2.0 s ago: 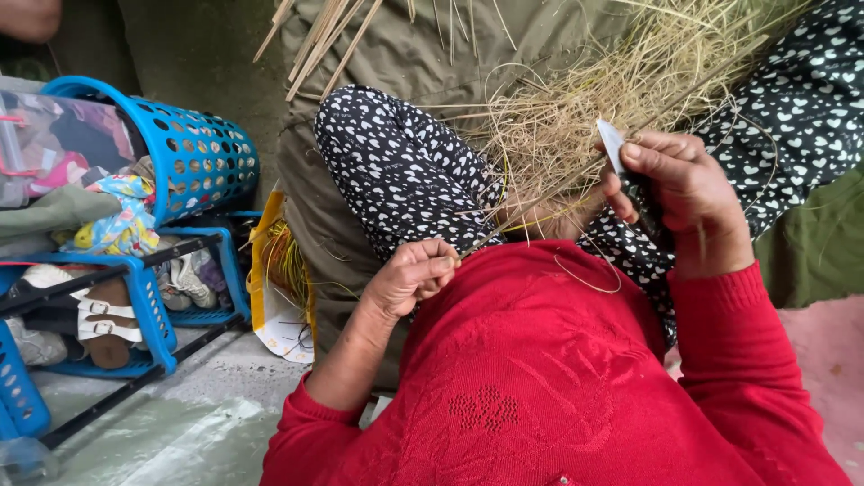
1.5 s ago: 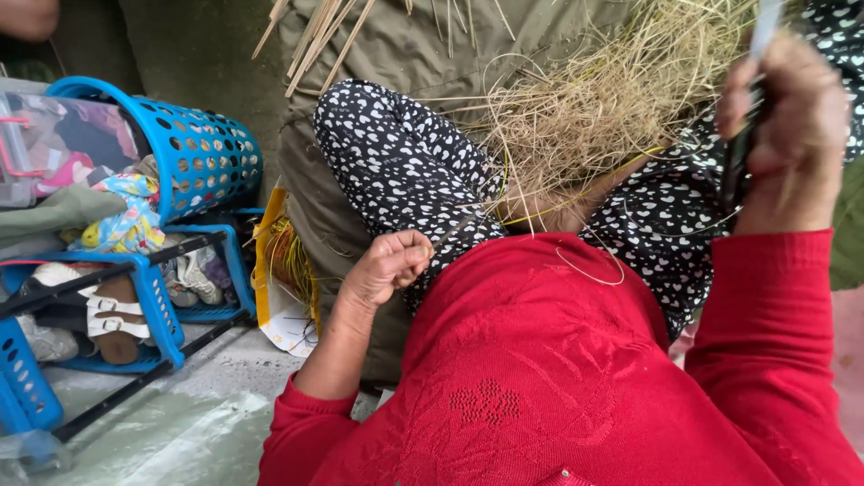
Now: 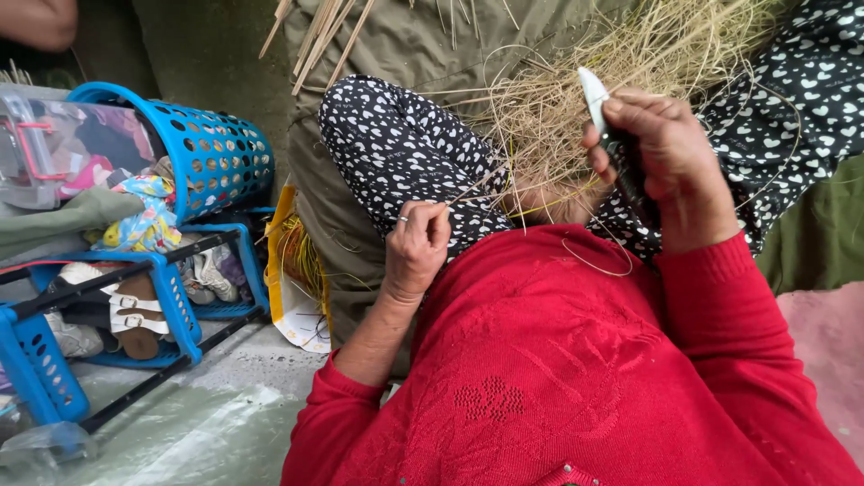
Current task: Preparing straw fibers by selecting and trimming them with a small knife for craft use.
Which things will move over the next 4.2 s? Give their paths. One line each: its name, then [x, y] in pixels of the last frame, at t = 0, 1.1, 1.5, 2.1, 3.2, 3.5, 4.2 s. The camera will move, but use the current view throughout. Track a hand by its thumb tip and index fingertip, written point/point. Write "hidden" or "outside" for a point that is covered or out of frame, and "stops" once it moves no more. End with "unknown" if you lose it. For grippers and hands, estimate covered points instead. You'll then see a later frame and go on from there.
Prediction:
small black-handled knife: [617, 149] [559, 199] [572, 185] [667, 116] [585, 183] [618, 154] [567, 206]
long thin straw strip: [587, 121] [623, 96] [619, 109] [573, 131] [604, 112] [593, 118] [635, 134]
left hand: [438, 211]/[440, 206] [512, 187]/[514, 188] [502, 206]/[504, 206] [436, 248]/[435, 251] [483, 229]/[488, 226] [465, 236]/[473, 232] [505, 208]/[512, 208]
right hand: [608, 107]/[595, 109] [546, 178]/[526, 151] [564, 155]/[550, 161] [663, 63]/[640, 55] [574, 154]/[565, 169] [607, 117]/[599, 131] [553, 184]/[549, 201]

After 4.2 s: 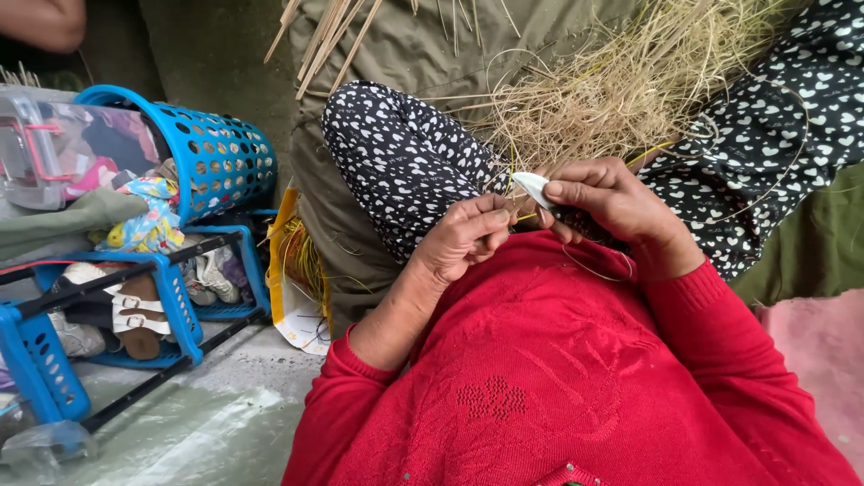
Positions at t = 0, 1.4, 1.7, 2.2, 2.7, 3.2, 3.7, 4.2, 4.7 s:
small black-handled knife: [567, 212] [555, 222] [572, 207] [631, 169] [560, 213] [593, 189] [688, 127] [539, 222] [610, 178]
long thin straw strip: [635, 142] [621, 116] [624, 126] [608, 147] [630, 133] [628, 134] [603, 141] [619, 111] [604, 132]
left hand: [506, 214]/[513, 214] [504, 202]/[515, 186] [501, 210]/[517, 190] [476, 234]/[491, 217] [501, 208]/[514, 188] [482, 232]/[495, 216] [442, 253]/[455, 241] [499, 202]/[510, 188] [475, 232]/[487, 222]
right hand: [553, 190]/[549, 207] [543, 192]/[519, 167] [563, 176]/[546, 177] [625, 131]/[607, 129] [547, 183]/[535, 191] [585, 161]/[580, 176] [690, 81]/[684, 91] [530, 195]/[506, 170] [602, 144]/[584, 144]

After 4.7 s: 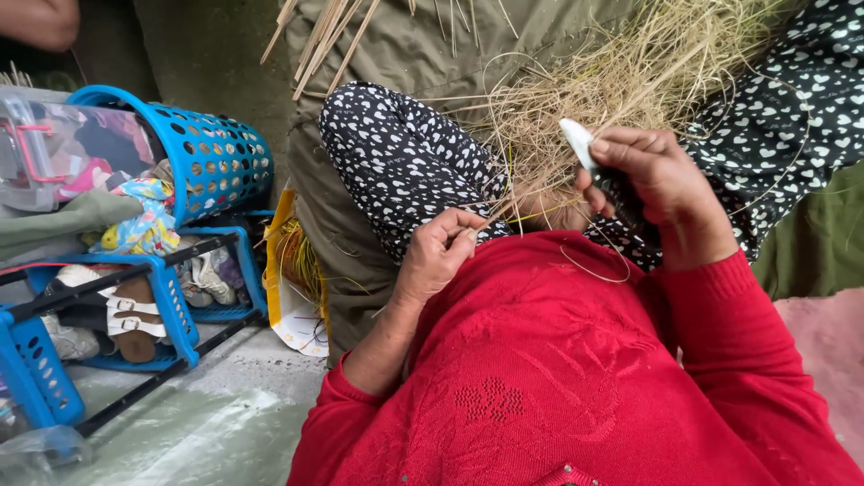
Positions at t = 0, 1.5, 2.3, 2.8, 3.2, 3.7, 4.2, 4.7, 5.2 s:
small black-handled knife: [607, 181] [558, 200] [579, 191] [540, 211] [607, 159] [667, 176] [645, 162] [635, 163] [631, 161]
long thin straw strip: [601, 135] [598, 108] [521, 87] [585, 110] [553, 150] [501, 87] [494, 114] [484, 125] [483, 125]
left hand: [472, 236]/[483, 226] [486, 211]/[486, 212] [465, 198]/[468, 194] [495, 203]/[495, 202] [464, 229]/[466, 227] [439, 193]/[441, 190] [460, 162]/[460, 161] stops
right hand: [598, 146]/[581, 146] [545, 161]/[536, 178] [574, 153]/[558, 126] [529, 183]/[511, 184] [604, 120]/[591, 123] [681, 119]/[654, 119] [644, 110]/[635, 108] [630, 120]/[631, 126] [625, 121]/[627, 128]

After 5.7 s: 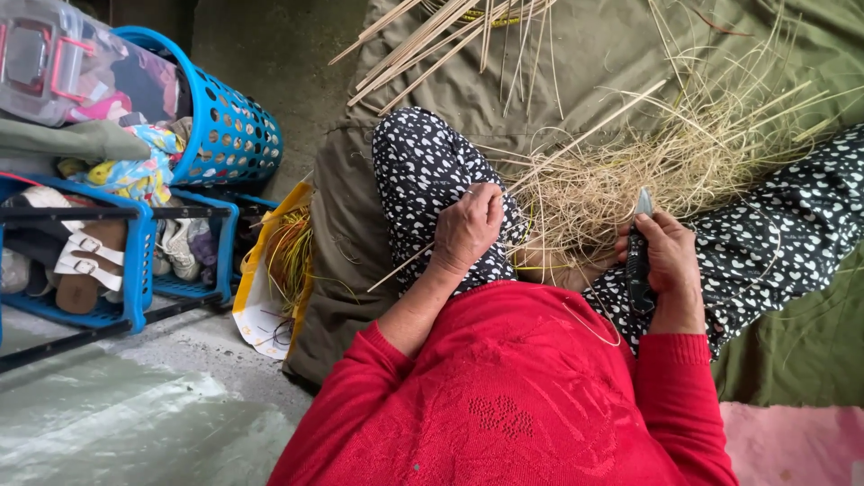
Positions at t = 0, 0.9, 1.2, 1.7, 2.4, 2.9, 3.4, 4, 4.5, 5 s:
small black-handled knife: [639, 250] [697, 260] [605, 252] [605, 264] [642, 261] [588, 271] [587, 274] [616, 273] [650, 257] [622, 259]
long thin straw strip: [524, 180] [586, 144] [649, 176] [672, 186] [651, 217] [668, 195] [666, 189] [675, 210] [657, 225] [631, 178]
left hand: [495, 200]/[495, 198] [527, 197]/[532, 190] [572, 213]/[589, 206] [576, 233]/[591, 219] [537, 264]/[558, 247] [551, 248]/[567, 229] [563, 242]/[570, 239] [550, 264]/[557, 264] [523, 269]/[528, 268] [518, 237]/[524, 235]
right hand: [641, 213]/[643, 221] [709, 233]/[701, 222] [611, 217]/[603, 180] [607, 233]/[592, 218] [649, 231]/[628, 232] [589, 241]/[571, 224] [583, 242]/[568, 227] [617, 245]/[606, 258] [653, 228]/[637, 230] [621, 223]/[606, 203]

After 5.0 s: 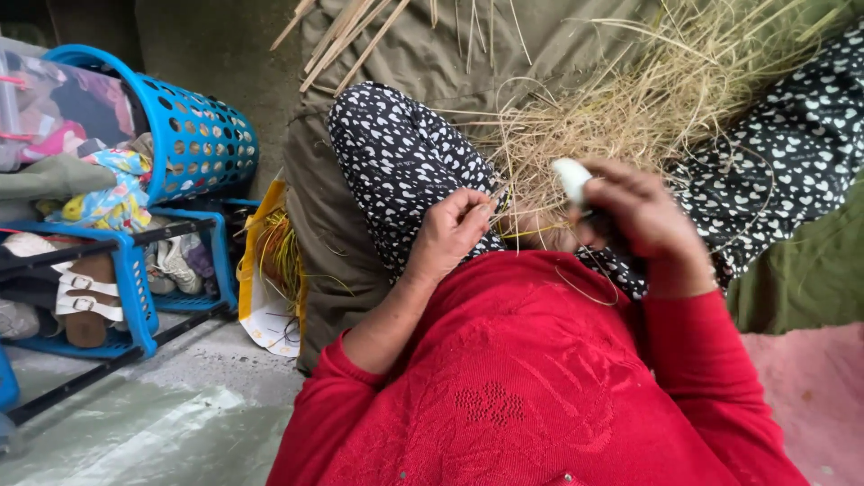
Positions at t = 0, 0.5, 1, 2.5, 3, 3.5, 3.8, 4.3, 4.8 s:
small black-handled knife: [597, 216] [587, 216] [690, 162] [605, 198] [659, 180] [552, 216] [589, 197] [649, 184] [557, 225]
long thin straw strip: [594, 128] [610, 146] [553, 152] [556, 166] [503, 159] [571, 161] [565, 173] [527, 150] [578, 160]
left hand: [487, 210]/[494, 208] [516, 224]/[521, 223] [484, 217]/[482, 219] [478, 208]/[479, 207] [465, 207]/[465, 207] [505, 202]/[505, 205] [494, 213]/[494, 213] [481, 208]/[481, 212] [514, 210]/[516, 209]
right hand: [590, 179]/[572, 159] [583, 186]/[568, 192] [711, 108]/[692, 89] [602, 155]/[590, 158] [668, 140]/[655, 116] [545, 185]/[529, 188] [585, 161]/[573, 161] [646, 147]/[640, 115] [549, 194]/[530, 185]

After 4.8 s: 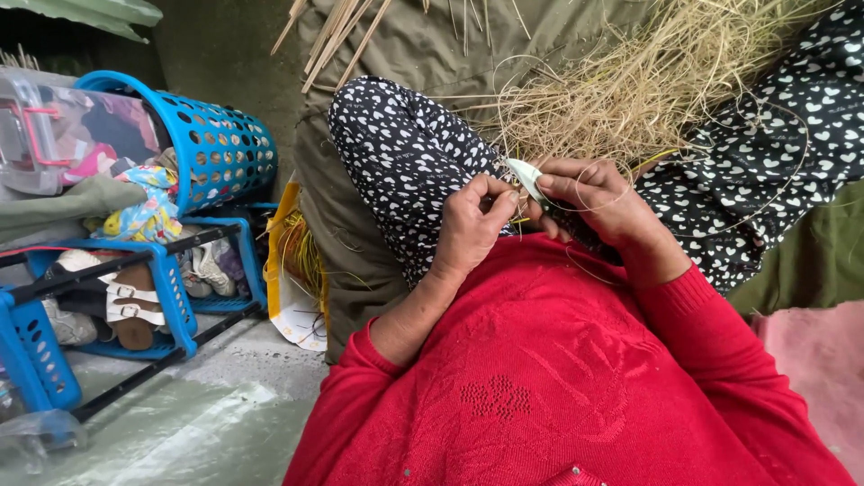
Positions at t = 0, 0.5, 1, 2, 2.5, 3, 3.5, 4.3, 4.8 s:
small black-handled knife: [556, 211] [639, 148] [542, 222] [695, 146] [578, 177] [640, 138] [563, 190] [665, 140] [778, 89]
long thin straw strip: [574, 142] [542, 167] [550, 124] [74, 196] [581, 71] [625, 141] [644, 80] [622, 114] [562, 105]
left hand: [512, 199]/[514, 198] [479, 225]/[477, 221] [504, 195]/[510, 192] [152, 185]/[158, 195] [502, 99]/[504, 94] [537, 182]/[548, 164] [525, 167]/[532, 171] [471, 232]/[477, 236] [426, 234]/[428, 235]
right hand: [546, 179]/[525, 172] [639, 103]/[622, 102] [529, 194]/[506, 173] [707, 91]/[683, 82] [571, 143]/[555, 103] [651, 89]/[633, 87] [554, 155]/[542, 168] [654, 96]/[651, 108] [805, 17]/[789, 8]

